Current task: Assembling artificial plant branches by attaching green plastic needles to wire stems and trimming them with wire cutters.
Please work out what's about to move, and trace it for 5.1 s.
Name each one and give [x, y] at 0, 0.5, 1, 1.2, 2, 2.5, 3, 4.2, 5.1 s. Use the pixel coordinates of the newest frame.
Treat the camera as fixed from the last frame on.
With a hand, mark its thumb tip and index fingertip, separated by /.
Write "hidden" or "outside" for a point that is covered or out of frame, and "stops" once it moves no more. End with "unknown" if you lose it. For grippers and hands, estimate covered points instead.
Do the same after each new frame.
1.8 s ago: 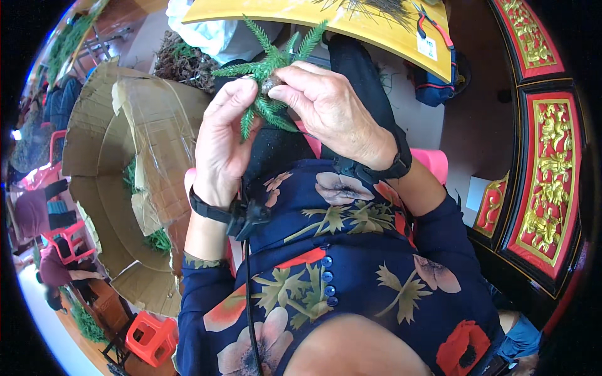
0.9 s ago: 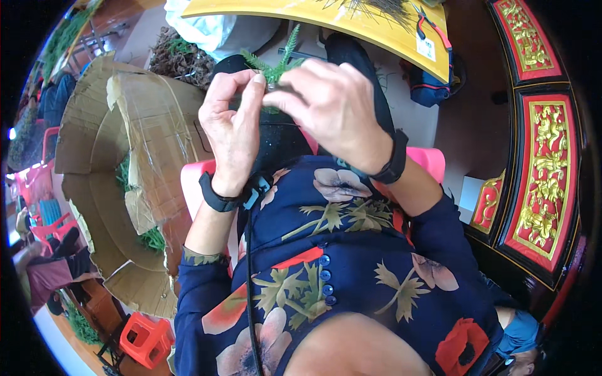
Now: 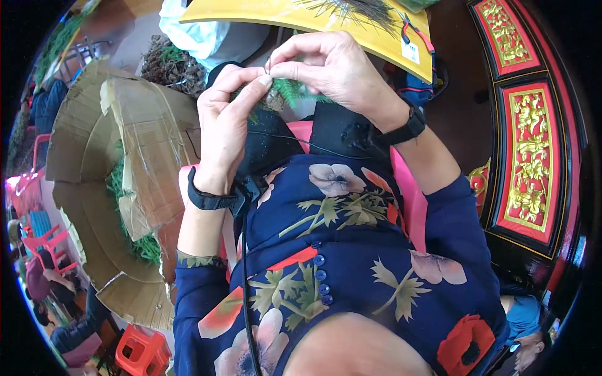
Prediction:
green sprig with pine cone: [285, 91] [289, 111] [299, 117] [312, 135] [310, 88] [294, 96] [299, 124] [284, 98] [289, 91]
red and black pliers: [412, 30] [412, 30] [412, 30] [412, 30] [418, 26] [417, 26] [316, 69] [307, 68] [310, 63]
left hand: [268, 82]/[270, 76] [275, 102]/[279, 95] [270, 93]/[280, 85] [272, 100]/[286, 97] [284, 74]/[287, 74] [261, 79]/[270, 73] [255, 106]/[268, 97] [252, 87]/[257, 74] [262, 78]/[266, 72]
right hand: [280, 68]/[274, 68] [281, 92]/[268, 89] [288, 81]/[270, 73] [310, 85]/[295, 73] [405, 30]/[422, 30] [407, 30]/[416, 34] [331, 76]/[312, 59] [326, 81]/[312, 63] [324, 79]/[315, 68]

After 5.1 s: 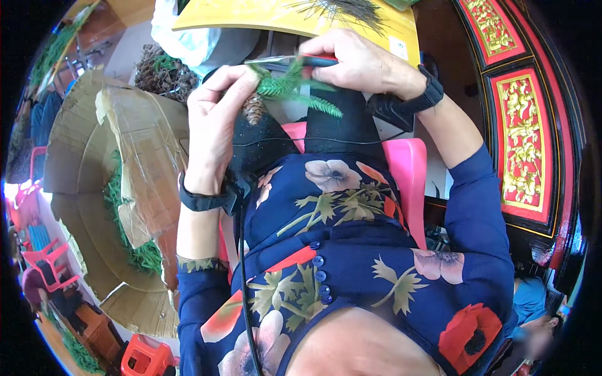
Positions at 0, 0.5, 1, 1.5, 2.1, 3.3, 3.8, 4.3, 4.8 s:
green sprig with pine cone: [280, 89] [260, 83] [262, 74] [264, 75] [266, 101] [256, 69] [263, 81] [261, 78] [270, 104]
red and black pliers: [299, 62] [286, 72] [285, 73] [286, 71] [279, 64] [278, 70] stops
left hand: [255, 78]/[258, 73] [242, 76]/[240, 71] [242, 75]/[239, 70] [244, 74]/[242, 69] [240, 83]/[246, 80] [239, 78]/[239, 69] [241, 81]/[244, 74] [241, 79]/[245, 74] [234, 85]/[241, 82]
right hand: [313, 77]/[304, 67] [304, 84]/[310, 79] [303, 87]/[307, 82] [303, 84]/[307, 78] [302, 51]/[298, 32] [289, 86]/[293, 76] [295, 88]/[296, 78] [299, 81]/[304, 71] [297, 86]/[298, 72]

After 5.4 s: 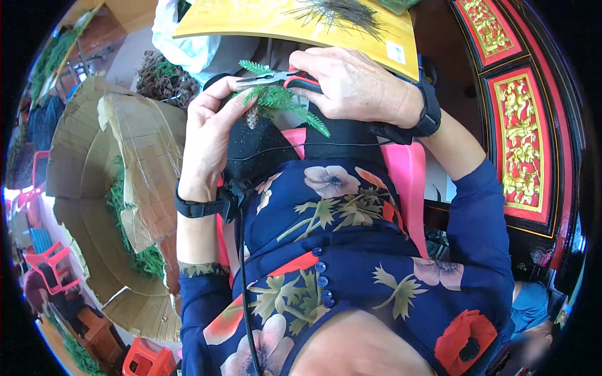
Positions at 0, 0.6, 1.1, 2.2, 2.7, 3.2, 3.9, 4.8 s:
green sprig with pine cone: [271, 98] [285, 58] [263, 43] hidden hidden hidden hidden hidden
red and black pliers: [286, 79] [291, 68] [276, 74] outside outside [399, 29] stops
clear plastic tub: [395, 5] [395, 5] [395, 5] [395, 5] [395, 5] [395, 5] [395, 5] outside
left hand: [251, 95]/[257, 87] [285, 71]/[275, 39] [251, 52]/[238, 24] [198, 12]/[196, 7] [203, 11]/[201, 8] [215, 2]/outside outside outside
right hand: [300, 88]/[303, 73] [335, 53]/[343, 41] [312, 31]/[316, 21] outside outside outside outside [399, 25]/[400, 22]

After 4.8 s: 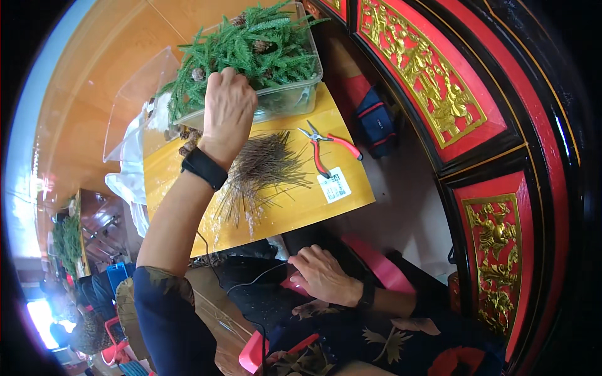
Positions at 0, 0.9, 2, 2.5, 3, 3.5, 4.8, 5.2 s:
clear plastic tub: [259, 80] [200, 62] [122, 375] outside outside [110, 363] [282, 79] [275, 73]
pile of green sprigs with pine cones: [246, 58] [180, 47] [121, 373] outside [200, 366] [200, 366] hidden hidden
left hand: [243, 98]/[242, 98] [192, 96]/[168, 95] outside outside outside outside [229, 144]/[218, 135] [117, 248]/[116, 245]
right hand: [295, 279]/[296, 265] [304, 290]/[307, 281] [286, 339]/[279, 331] [277, 337]/[271, 330] [274, 339]/[269, 333] [288, 321]/[286, 314] [284, 299]/[283, 291] [246, 283]/[260, 289]

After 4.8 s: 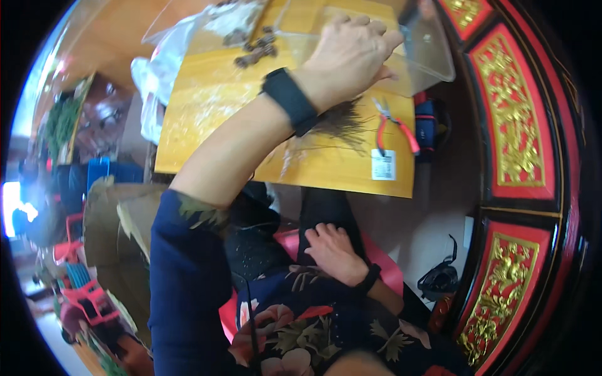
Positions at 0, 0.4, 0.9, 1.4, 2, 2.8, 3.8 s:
left hand: [379, 61]/[372, 46] [121, 127]/[122, 123] [149, 125]/[148, 123] [183, 102]/[182, 94] [197, 94]/[198, 89] [153, 75]/[155, 74] [159, 108]/[152, 75]
right hand: [309, 249]/[312, 240] [273, 217]/[285, 229] [247, 177]/[250, 198] [260, 170]/[254, 181] [266, 162]/[263, 166] [272, 166]/[272, 181] [263, 183]/[276, 188]

